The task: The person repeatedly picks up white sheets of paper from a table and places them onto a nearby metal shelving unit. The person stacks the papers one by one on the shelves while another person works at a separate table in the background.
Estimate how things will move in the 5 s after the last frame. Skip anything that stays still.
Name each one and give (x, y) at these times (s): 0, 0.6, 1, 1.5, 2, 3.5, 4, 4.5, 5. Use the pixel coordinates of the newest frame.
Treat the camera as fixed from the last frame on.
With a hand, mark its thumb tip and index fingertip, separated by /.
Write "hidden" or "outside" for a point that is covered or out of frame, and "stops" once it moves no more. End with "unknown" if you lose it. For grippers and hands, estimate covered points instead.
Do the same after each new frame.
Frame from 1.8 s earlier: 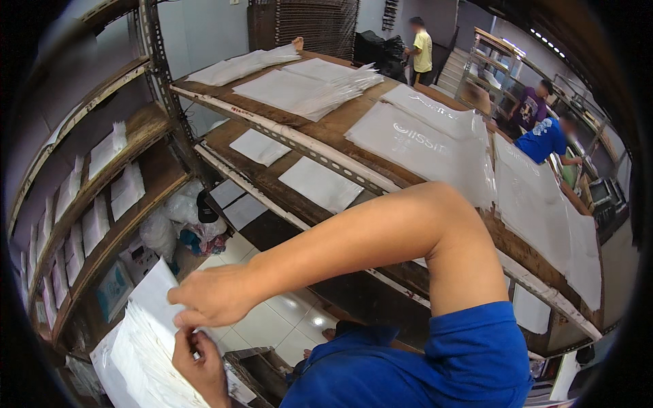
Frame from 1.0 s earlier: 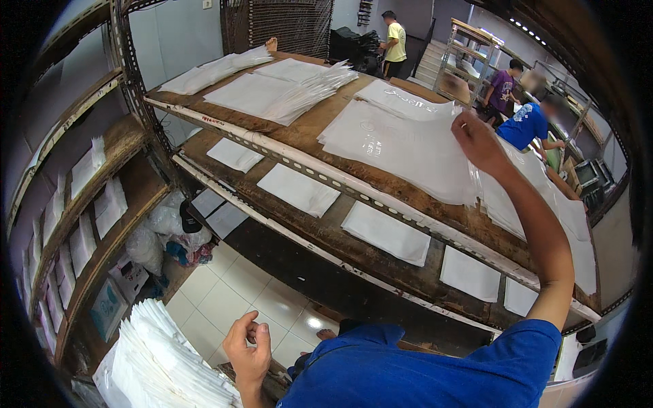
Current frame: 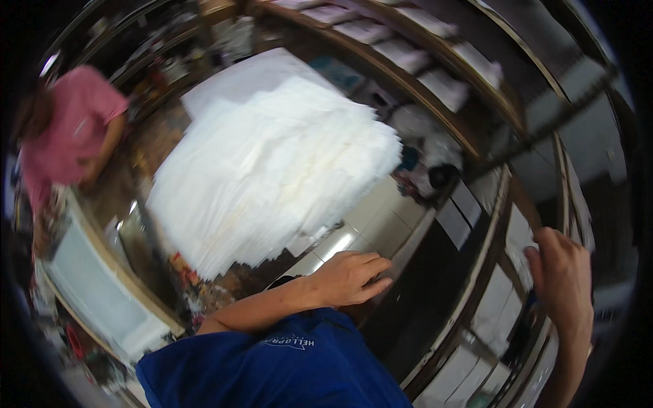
white printed sheet: hidden (229, 84) (229, 84) (229, 84) (245, 85) hidden outside (543, 393) (543, 393)
left hand: (388, 282)/(389, 268) (297, 228)/(295, 220) (280, 199)/(277, 193) (250, 138)/(243, 138) (242, 136)/(237, 121) (410, 333)/(405, 331) (390, 355)/(383, 353) (379, 356)/(374, 353) (358, 338)/(355, 331)
right hand: (536, 258)/(546, 250) (418, 215)/(412, 220) (378, 298)/(375, 302) (384, 285)/(383, 289) (375, 327)/(374, 326) unknown

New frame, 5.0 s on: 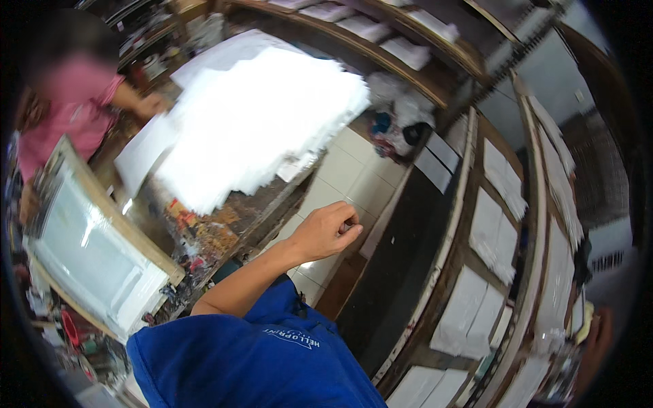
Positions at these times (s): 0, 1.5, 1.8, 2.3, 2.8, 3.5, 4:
white printed sheet: (219, 56) (294, 34) (447, 91) (584, 336) (511, 403) stops
left hand: (356, 228)/(350, 223) (290, 46)/(299, 39) (387, 98)/(413, 97) (442, 227)/(469, 219) (424, 268)/(438, 265) (400, 262)/(409, 252) (319, 184)/(322, 172)

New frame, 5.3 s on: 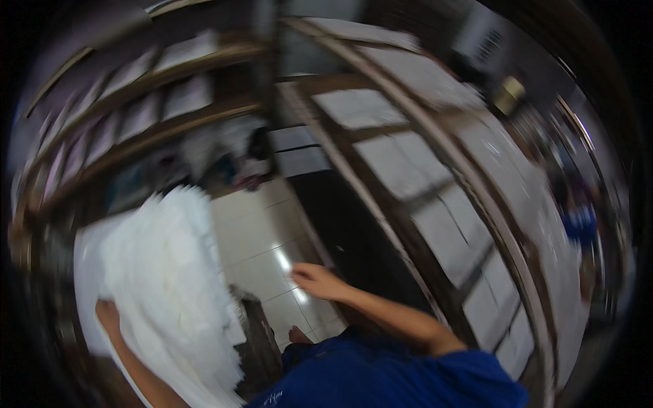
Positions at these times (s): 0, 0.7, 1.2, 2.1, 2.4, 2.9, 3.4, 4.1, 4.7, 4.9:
white printed sheet: (92, 275) (446, 282) (592, 276) (577, 304) stops
white printed sheet: hidden hidden hidden hidden (89, 319) (89, 319) (89, 319) (85, 271) (350, 240) (435, 279)
left hand: (111, 299)/(108, 301) (349, 370)/(344, 342) (375, 329)/(370, 331) (382, 343)/(374, 340) (368, 344)/(360, 340) (269, 366)/(264, 363) (136, 335)/(133, 334) (102, 297)/(93, 300) (373, 309)/(372, 299) (463, 351)/(469, 339)
right hand: (293, 280)/(291, 277) (495, 246)/(474, 221) (604, 299)/(605, 292) (602, 287)/(605, 279) (599, 272)/(602, 252) (283, 406)/(243, 407) (334, 293)/(328, 289) (346, 310)/(344, 309) (403, 308)/(395, 284) (503, 320)/(501, 311)

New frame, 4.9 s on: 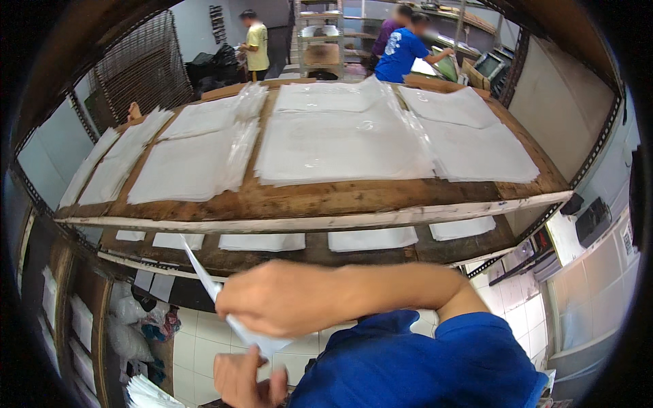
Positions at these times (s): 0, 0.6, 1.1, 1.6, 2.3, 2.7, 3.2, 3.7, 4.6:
white printed sheet: (225, 301) (501, 138) (332, 182) (332, 182) (332, 182) (332, 182) (332, 182) (332, 182) hidden
white printed sheet: hidden hidden hidden hidden hidden hidden hidden (180, 377) (439, 166)
left hand: (262, 361)/(250, 349) (313, 299)/(312, 297) (312, 317)/(312, 317) (286, 346)/(283, 346) outside outside outside (220, 381)/(222, 383) (351, 339)/(348, 343)
right hand: (243, 317)/(237, 306) (527, 138)/(525, 138) (525, 138)/(522, 135) (344, 288)/(342, 289) (287, 326)/(291, 327) (302, 311)/(305, 311) (274, 338)/(280, 339) (224, 374)/(212, 365) (469, 155)/(468, 154)

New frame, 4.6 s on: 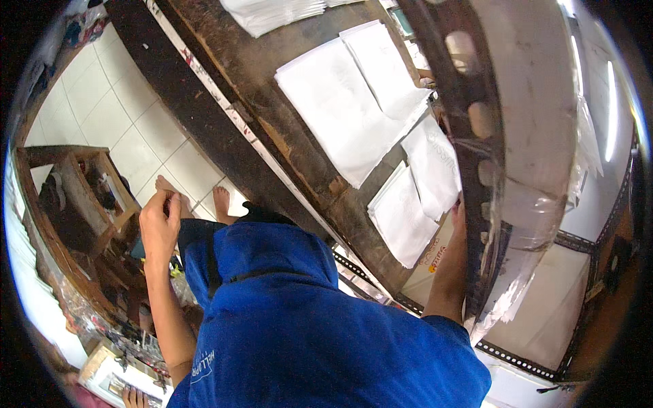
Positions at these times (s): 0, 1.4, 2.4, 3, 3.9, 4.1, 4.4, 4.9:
white printed sheet: hidden hidden hidden hidden (120, 180) (189, 185) (225, 195) (362, 181)
left hand: (176, 196)/(170, 196) (61, 198)/(64, 198) unknown
right hand: (460, 195)/(460, 194) (301, 32)/(298, 21) (94, 133)/(98, 130) (63, 151)/(64, 140) (188, 153)/(187, 141) (290, 189)/(292, 179) (317, 209)/(319, 202) (410, 213)/(411, 211)

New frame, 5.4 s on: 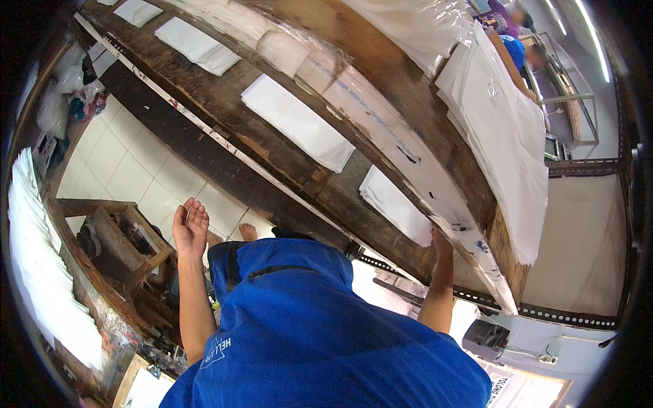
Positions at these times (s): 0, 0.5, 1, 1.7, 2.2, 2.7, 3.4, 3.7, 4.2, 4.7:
white printed sheet: (396, 206) (396, 190) (396, 190) (396, 190) (396, 190) (396, 190) (396, 190) (396, 190) (396, 190) hidden
white printed sheet: hidden hidden hidden hidden hidden (41, 179) (287, 49) (326, 62) (223, 6) (223, 6)
left hand: (180, 206)/(191, 200) (171, 212)/(181, 206) (119, 217)/(125, 209) unknown
right hand: (440, 223)/(441, 223) (449, 214)/(452, 214) (340, 113)/(339, 105) (155, 156)/(158, 153) (136, 165)/(139, 161) (62, 176)/(61, 159) (392, 76)/(394, 75) (396, 92)/(396, 94) (402, 84)/(404, 84) (231, 63)/(231, 63)

